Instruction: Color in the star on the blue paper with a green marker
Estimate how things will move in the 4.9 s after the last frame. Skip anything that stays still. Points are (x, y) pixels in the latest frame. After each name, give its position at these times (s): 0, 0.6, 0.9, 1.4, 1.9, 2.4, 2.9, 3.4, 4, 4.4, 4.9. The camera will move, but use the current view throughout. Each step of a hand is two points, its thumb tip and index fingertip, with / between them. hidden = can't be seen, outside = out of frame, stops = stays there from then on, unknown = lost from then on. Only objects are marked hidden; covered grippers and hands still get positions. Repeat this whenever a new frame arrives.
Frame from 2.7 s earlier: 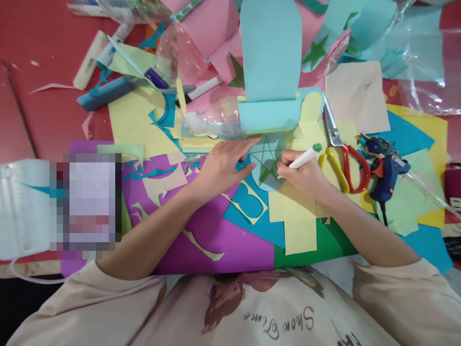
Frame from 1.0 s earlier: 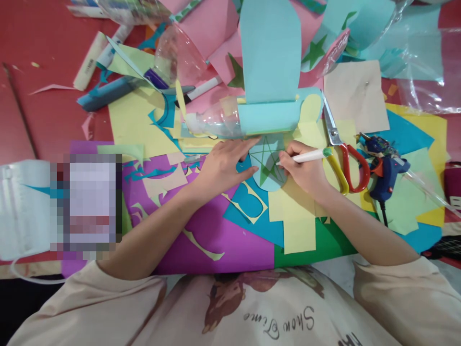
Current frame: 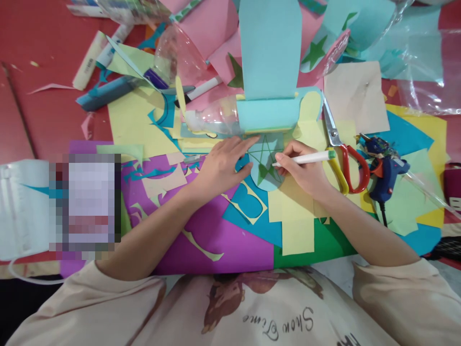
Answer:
left hand: (251, 161)/(258, 139) (258, 170)/(260, 140) (258, 170)/(259, 140) (254, 165)/(258, 138) stops
right hand: (275, 155)/(285, 166) (273, 159)/(292, 170) (276, 163)/(294, 171) (274, 158)/(292, 170) (276, 164)/(295, 171) (274, 164)/(293, 172) unknown

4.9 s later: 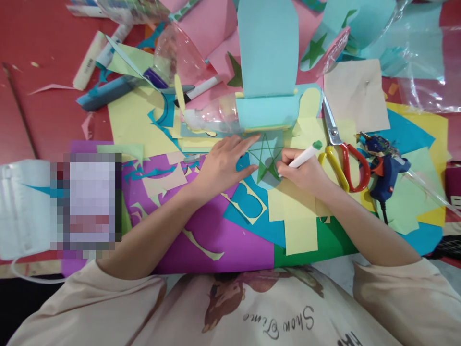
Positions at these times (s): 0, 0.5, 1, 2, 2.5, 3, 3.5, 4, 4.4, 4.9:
right hand: (277, 165)/(295, 170) (277, 153)/(291, 167) (276, 155)/(291, 168) (277, 157)/(292, 168) (278, 158)/(293, 169) (279, 164)/(294, 171) (280, 167)/(296, 171) (276, 157)/(289, 171) (285, 148)/(277, 152) (277, 156)/(278, 157)

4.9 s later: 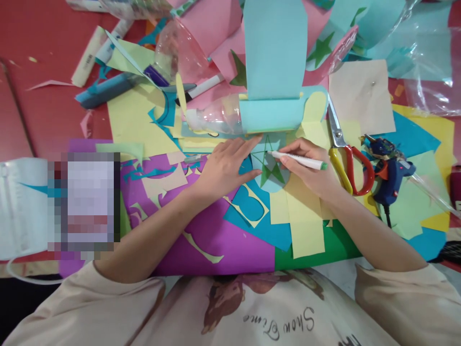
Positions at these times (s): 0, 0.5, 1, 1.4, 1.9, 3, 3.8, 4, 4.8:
right hand: (280, 158)/(281, 158) (279, 161)/(278, 162) (276, 165)/(280, 171) (281, 156)/(281, 157) (279, 159)/(280, 162) (281, 156)/(281, 156) (280, 166)/(282, 172) (284, 157)/(284, 162) (282, 160)/(282, 166)

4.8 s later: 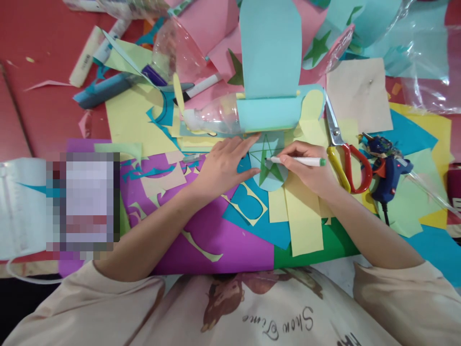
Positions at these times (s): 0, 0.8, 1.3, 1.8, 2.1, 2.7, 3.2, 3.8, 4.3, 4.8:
right hand: (280, 158)/(280, 165) (278, 159)/(280, 166) (281, 159)/(283, 166) (282, 152)/(283, 157) (281, 154)/(282, 161) (284, 155)/(285, 163) (282, 161)/(282, 169) (286, 149)/(285, 155) (283, 152)/(283, 159) (286, 159)/(286, 167)

